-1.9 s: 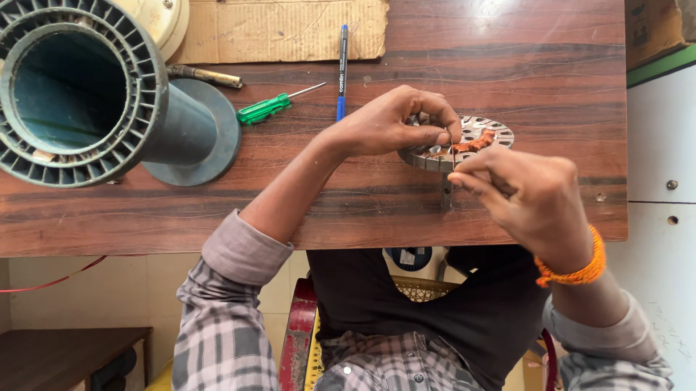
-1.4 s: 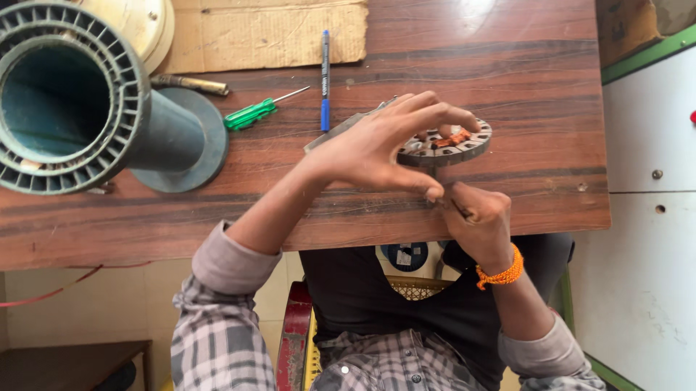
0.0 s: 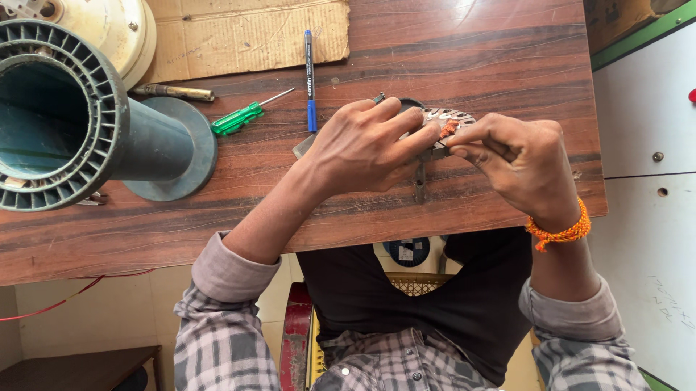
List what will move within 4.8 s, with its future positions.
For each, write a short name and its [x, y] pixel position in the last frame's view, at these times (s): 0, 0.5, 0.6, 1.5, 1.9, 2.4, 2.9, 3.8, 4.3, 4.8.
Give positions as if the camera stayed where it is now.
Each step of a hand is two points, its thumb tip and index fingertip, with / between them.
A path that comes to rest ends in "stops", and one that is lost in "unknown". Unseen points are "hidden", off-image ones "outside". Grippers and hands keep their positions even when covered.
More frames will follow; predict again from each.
thin copper wire: [442, 144] [436, 113] [437, 108] [431, 110] [438, 119] [440, 147] [430, 172] [473, 174] [451, 132] [453, 155]
left hand: [418, 156]/[436, 125] [420, 147]/[424, 134] [422, 148]/[424, 134] [447, 132]/[445, 119] [448, 134]/[451, 121] [440, 136]/[442, 131] [436, 148]/[445, 126] [425, 165]/[438, 120] [417, 170]/[431, 125] [423, 167]/[435, 124]
right hand: [454, 146]/[455, 136] [443, 109]/[446, 105] [442, 94]/[446, 91] [434, 99]/[449, 97] [443, 107]/[451, 103] [446, 145]/[452, 137] [433, 191]/[429, 188] [487, 179]/[491, 170] [461, 129]/[463, 124] [465, 151]/[470, 147]

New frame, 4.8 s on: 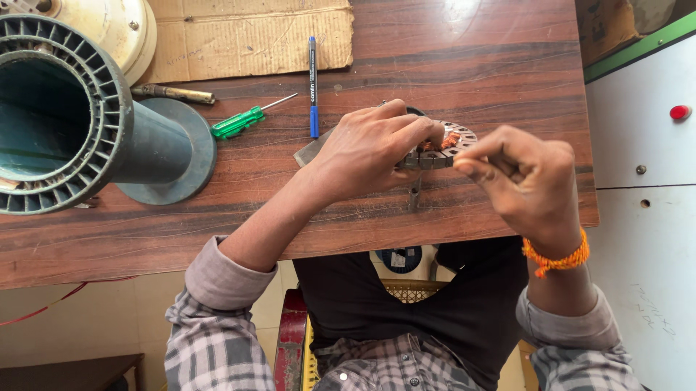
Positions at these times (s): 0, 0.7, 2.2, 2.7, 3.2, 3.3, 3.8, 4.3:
round slotted metal stator with copper coils: [426, 142] [428, 142] [432, 138] [434, 138] [438, 138] [439, 137] [432, 138] [420, 137]
thin copper wire: [449, 163] [453, 170] [432, 109] [441, 103] [444, 153] [445, 159] [429, 177] [447, 171]
left hand: [418, 175]/[432, 133] [425, 169]/[433, 132] [436, 123]/[432, 80] [443, 116]/[445, 114] [436, 145]/[442, 135] [435, 146]/[440, 137] [425, 183]/[456, 124] [404, 159]/[424, 124]
right hand: [461, 160]/[466, 156] [463, 170]/[469, 166] [435, 101]/[445, 95] [447, 94]/[453, 91] [451, 168]/[458, 160] [449, 174]/[452, 167] [446, 186]/[437, 177] [456, 173]/[457, 166]

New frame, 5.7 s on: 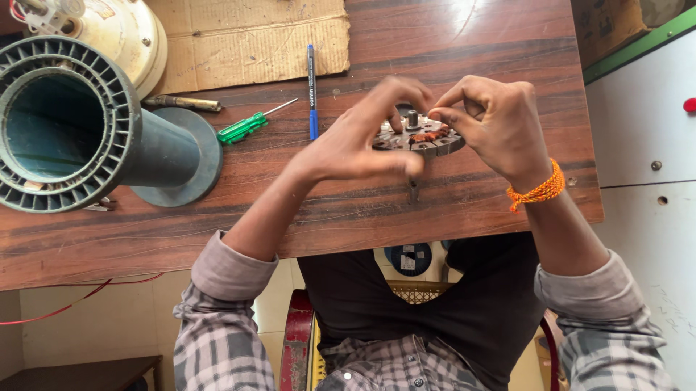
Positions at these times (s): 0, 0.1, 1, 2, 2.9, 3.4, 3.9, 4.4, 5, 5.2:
thin copper wire: [427, 118] [426, 118] [431, 115] [429, 151] [451, 175] [439, 152] [431, 119] [422, 122] [430, 150] [429, 156]
left hand: [421, 159]/[417, 106] [425, 131]/[414, 93] [435, 126]/[431, 126] [421, 139]/[428, 133] [417, 170]/[438, 127] [417, 169]/[429, 132] [430, 121]/[409, 85] [428, 126]/[432, 119] [425, 138]/[431, 133] [426, 139]/[433, 132]
right hand: [433, 109]/[439, 105] [431, 110]/[438, 105] [435, 105]/[444, 100] [429, 170]/[430, 166] [463, 174]/[461, 167] [448, 151]/[452, 142] [433, 114]/[442, 110] [424, 113]/[435, 103] [440, 159]/[441, 150] [430, 176]/[430, 169]

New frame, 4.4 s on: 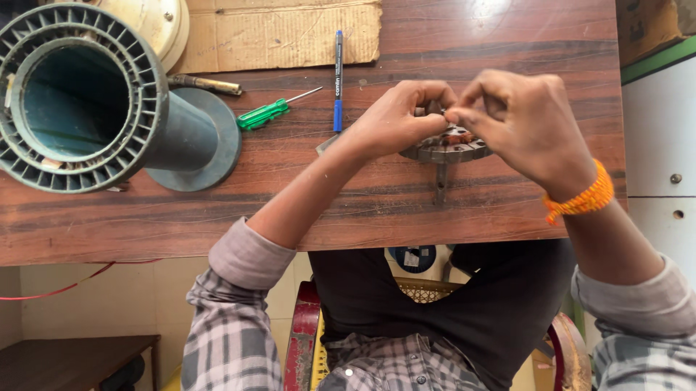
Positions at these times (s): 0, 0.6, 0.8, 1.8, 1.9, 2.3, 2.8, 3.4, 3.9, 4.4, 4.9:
thin copper wire: [446, 118] [453, 148] [451, 154] [475, 162] [478, 161] [481, 138] [471, 111] [456, 124] [459, 150] [449, 175] [470, 158]
left hand: [452, 123]/[455, 116] [449, 135]/[454, 130] [450, 137]/[456, 130] [445, 164]/[463, 130] [445, 165]/[463, 132] [452, 157]/[472, 129] [468, 164]/[464, 107] [460, 129]/[464, 124] [455, 142]/[462, 134] [451, 178]/[474, 126] [431, 159]/[462, 120]
right hand: [451, 109]/[462, 100] [464, 158]/[467, 149] [450, 175]/[451, 168] [484, 162]/[490, 152] [488, 160]/[493, 150] [488, 135]/[492, 127] [477, 105]/[471, 103] [466, 115]/[476, 107] [465, 172]/[471, 159] [468, 194]/[468, 191] [479, 159]/[484, 152]

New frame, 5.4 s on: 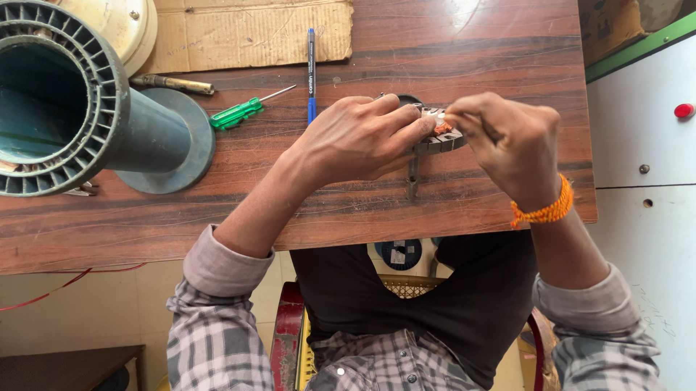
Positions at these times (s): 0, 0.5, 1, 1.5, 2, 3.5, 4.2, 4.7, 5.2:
thin copper wire: [442, 117] [427, 92] [423, 134] [415, 170] [458, 175] [465, 135] [470, 149] [459, 143] [466, 138]
left hand: [418, 152]/[434, 115] [440, 113]/[427, 64] [417, 132]/[425, 123] [418, 135]/[427, 129] [424, 163]/[451, 119] [427, 152]/[432, 122] stops
right hand: [447, 113]/[454, 107] [429, 88]/[438, 81] [428, 138]/[434, 125] [412, 198]/[417, 193] [469, 177]/[470, 170] [470, 131]/[482, 127] [479, 144]/[491, 140] [469, 140]/[479, 131] [475, 134]/[486, 128]

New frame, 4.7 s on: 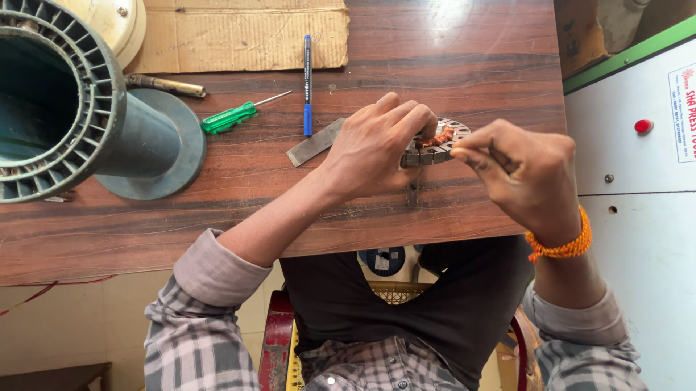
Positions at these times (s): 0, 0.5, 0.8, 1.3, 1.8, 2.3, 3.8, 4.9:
thin copper wire: [447, 151] [454, 147] [454, 126] [429, 100] [442, 117] [429, 155] [434, 136] [419, 135]
left hand: [417, 160]/[423, 132] [415, 161]/[424, 130] [417, 161]/[424, 129] [442, 125]/[419, 94] [440, 136]/[438, 131] [423, 150]/[427, 138] [400, 137]/[409, 119] [416, 137]/[424, 130]
right hand: [457, 148]/[466, 140] [462, 143]/[473, 138] [463, 121]/[470, 119] [435, 94]/[447, 88] [448, 111]/[461, 106] [447, 178]/[439, 170] [442, 131]/[447, 129] [429, 130]/[431, 116]

